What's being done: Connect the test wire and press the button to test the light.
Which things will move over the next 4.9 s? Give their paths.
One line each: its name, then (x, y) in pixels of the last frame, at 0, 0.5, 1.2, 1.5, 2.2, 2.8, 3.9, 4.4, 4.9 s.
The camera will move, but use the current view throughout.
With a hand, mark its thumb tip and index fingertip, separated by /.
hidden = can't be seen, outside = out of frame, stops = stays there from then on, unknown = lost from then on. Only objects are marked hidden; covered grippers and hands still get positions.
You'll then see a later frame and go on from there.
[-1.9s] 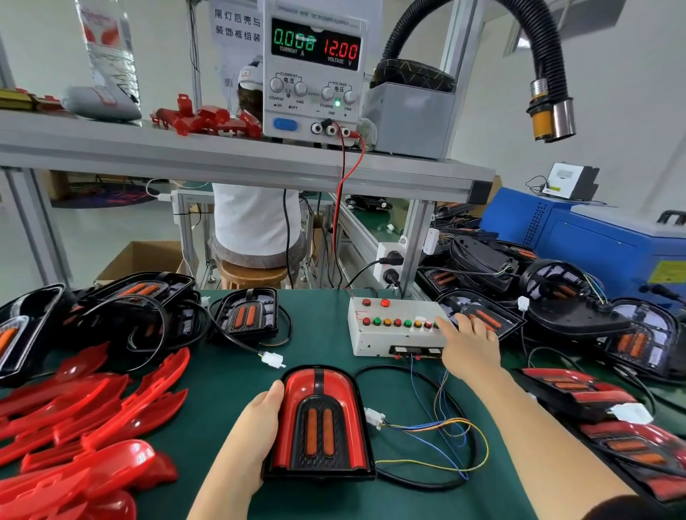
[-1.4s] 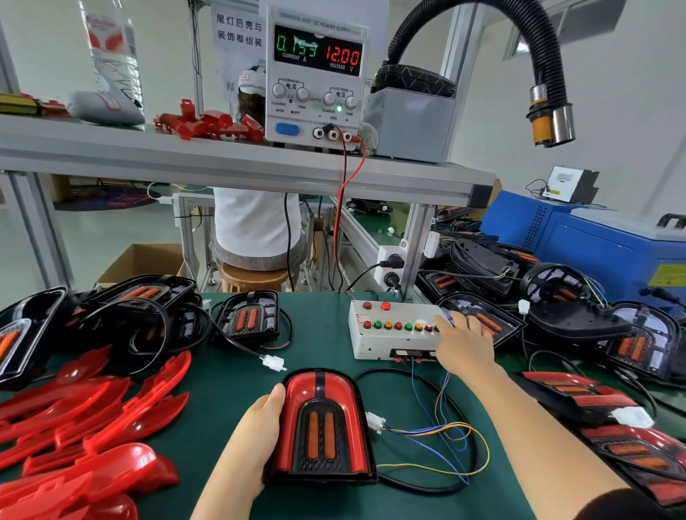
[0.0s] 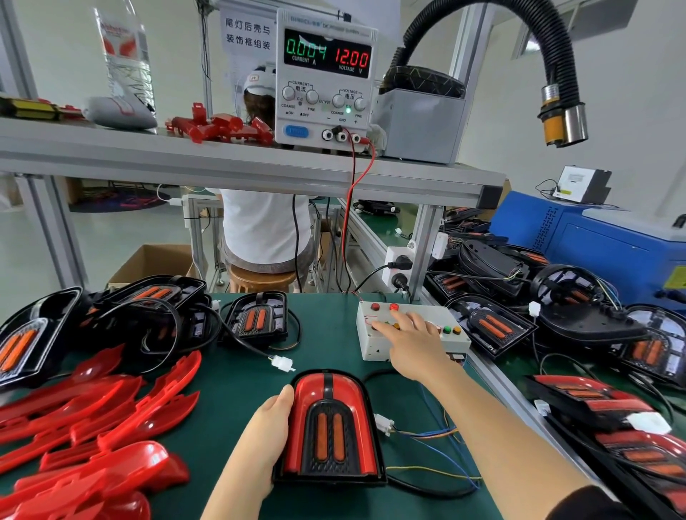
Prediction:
red and black tail light: (329, 429) (330, 430) (340, 433) (340, 433) (340, 433) (331, 448) (327, 434) (340, 367) (433, 367)
colored test wires with white connector: (388, 427) (388, 427) (389, 430) (406, 407) (481, 376) (462, 392) stops
left hand: (284, 382)/(304, 409) (288, 383)/(304, 413) (354, 364)/(359, 362) (388, 406)/(401, 388) (361, 355)/(373, 340) (356, 416)/(367, 400) (272, 378)/(265, 394) unknown
right hand: (401, 345)/(373, 318) (410, 335)/(396, 312) (415, 446)/(418, 447) (434, 407)/(434, 420) (500, 384)/(493, 398) (360, 378)/(360, 373) (338, 414)/(338, 413) (346, 347)/(331, 354) (423, 353)/(405, 360)

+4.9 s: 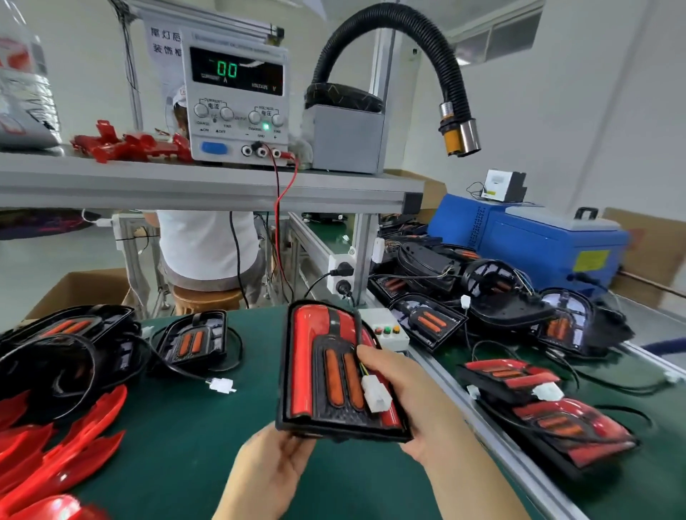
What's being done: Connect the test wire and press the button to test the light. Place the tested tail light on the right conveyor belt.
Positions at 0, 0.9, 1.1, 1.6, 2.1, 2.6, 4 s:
red and black tail light: (341, 371) (602, 406) (602, 417) (602, 421) (593, 420) (538, 390) hidden
left hand: (303, 420)/(314, 412) (569, 379)/(550, 359) (563, 390)/(559, 373) (550, 386)/(549, 378) (502, 349)/(501, 342) (199, 369)/(202, 350) outside
right hand: (345, 358)/(332, 366) (624, 398)/(639, 400) (626, 409)/(638, 414) (665, 428)/outside (648, 410)/(684, 410) (253, 343)/(243, 344) (102, 342)/(112, 337)

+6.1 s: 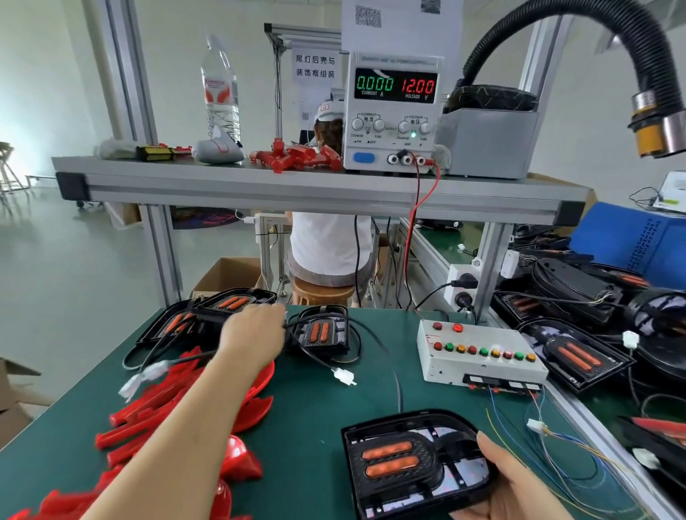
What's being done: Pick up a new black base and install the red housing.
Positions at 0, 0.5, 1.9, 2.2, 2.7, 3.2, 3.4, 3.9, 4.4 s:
black tail light base with cable: hidden (411, 468) (399, 476) (404, 491) (404, 489) (401, 489) (404, 490) stops
curved red housing piece: (257, 383) (257, 383) (274, 349) (408, 434) (414, 439) stops
left hand: (278, 321)/(279, 316) (350, 377)/(356, 376) (263, 354)/(271, 347) (393, 424)/(399, 408) (398, 413)/(402, 403) (403, 420)/(411, 413) (404, 428)/(413, 426) (396, 444)/(388, 434) (402, 441)/(405, 415)

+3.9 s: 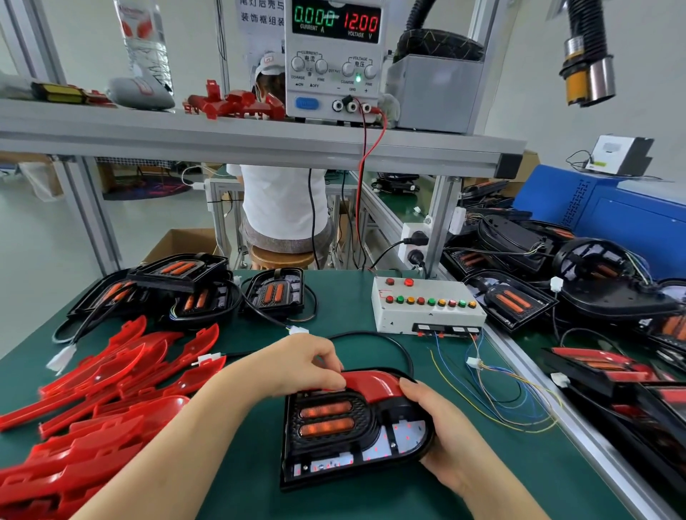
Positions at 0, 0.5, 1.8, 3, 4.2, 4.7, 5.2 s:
black tail light base with cable: (354, 426) (354, 428) (356, 429) (348, 430) (346, 430) (341, 434) (340, 436)
curved red housing piece: (362, 383) (362, 384) (356, 385) (328, 399) (302, 408) (322, 403) (334, 398)
curved red housing piece: hidden hidden hidden hidden (382, 404) (389, 435) (393, 441)
left hand: (346, 387)/(338, 380) (351, 384)/(356, 362) (337, 352)/(330, 359) (196, 402)/(187, 374) (398, 404)/(393, 373) (387, 466)/(392, 433) (389, 463)/(388, 433)
right hand: (395, 387)/(379, 386) (398, 387)/(382, 388) (397, 383)/(379, 382) (391, 390)/(367, 405) (395, 391)/(367, 394) (396, 391)/(366, 404) (403, 392)/(367, 408)

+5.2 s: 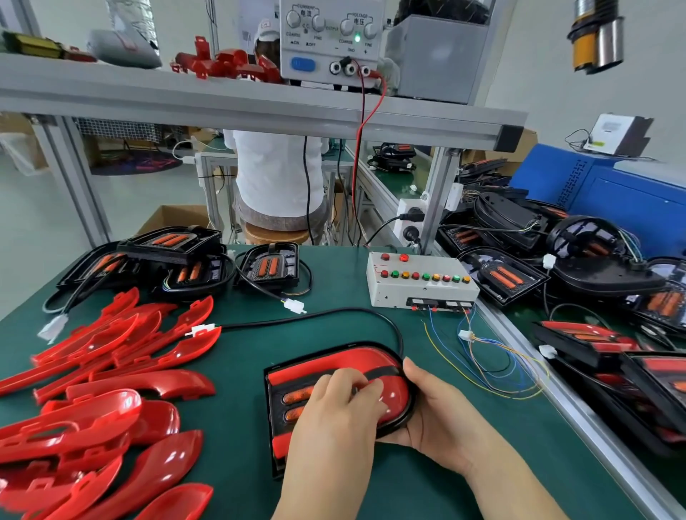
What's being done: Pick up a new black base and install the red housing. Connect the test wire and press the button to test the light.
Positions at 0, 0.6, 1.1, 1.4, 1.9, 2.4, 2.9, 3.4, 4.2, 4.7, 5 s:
black tail light base with cable: (334, 402) (345, 393) (353, 380) (352, 382) (349, 380) (361, 372) (363, 410) (359, 407) (362, 400) stops
curved red housing piece: (330, 361) (345, 354) (339, 345) (339, 344) (336, 343) (347, 334) (343, 375) (342, 374) (348, 371) stops
curved red housing piece: (386, 405) (376, 411) (375, 404) (378, 404) (375, 404) (387, 396) (395, 422) (392, 420) (398, 408) stops
colored test wires with white connector: (466, 336) (466, 336) (466, 336) (466, 336) (466, 336) (466, 336) (466, 336) (466, 336) (462, 324) (451, 319) (430, 326)
left hand: (382, 426)/(382, 398) (351, 398)/(337, 369) (337, 423)/(296, 357) (347, 425)/(336, 386) (340, 425)/(327, 386) (352, 435)/(334, 378) (278, 337)/(267, 358) (229, 316)/(236, 307) (269, 215)/(273, 213) (394, 272)/(401, 252) (413, 332)/(414, 323)
right hand: (397, 361)/(361, 376) (385, 398)/(371, 365) (392, 374)/(387, 339) (401, 360)/(387, 336) (400, 358)/(390, 332) (402, 369)/(395, 331) (400, 379)/(391, 359) (408, 367)/(404, 364) (478, 325)/(471, 336) (459, 327)/(456, 327) (439, 334)/(441, 331)

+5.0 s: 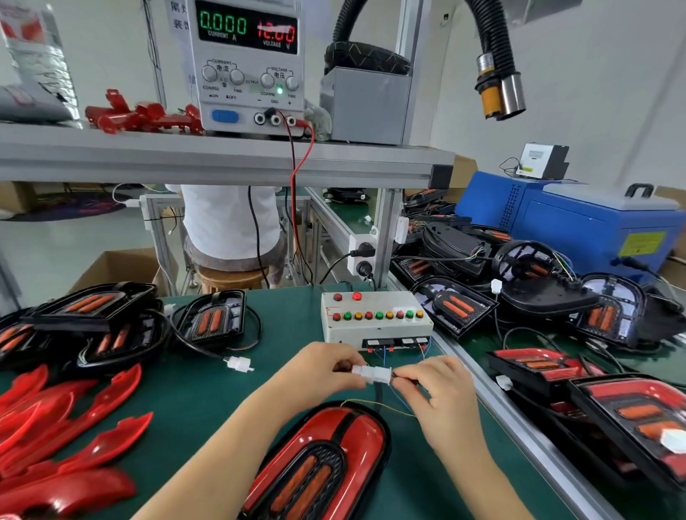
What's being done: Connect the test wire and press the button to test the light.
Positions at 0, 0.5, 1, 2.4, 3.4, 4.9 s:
curved red housing piece: (300, 437) (300, 437) (300, 437) (280, 440) (289, 438) (283, 444)
curved red housing piece: (356, 472) (356, 472) (356, 472) (353, 460) (356, 448) (354, 453)
colored test wires with white connector: (383, 375) (384, 376) (376, 389) hidden (391, 435) (391, 435)
left hand: (366, 383)/(366, 374) (364, 384)/(363, 373) (360, 394)/(361, 384) (319, 418)/(308, 401) (276, 386)/(275, 424) (273, 407)/(264, 426)
right hand: (393, 383)/(394, 379) (396, 383)/(396, 386) (383, 384)/(384, 405) (388, 411)/(369, 441) (358, 334)/(334, 307) (433, 338)/(418, 303)

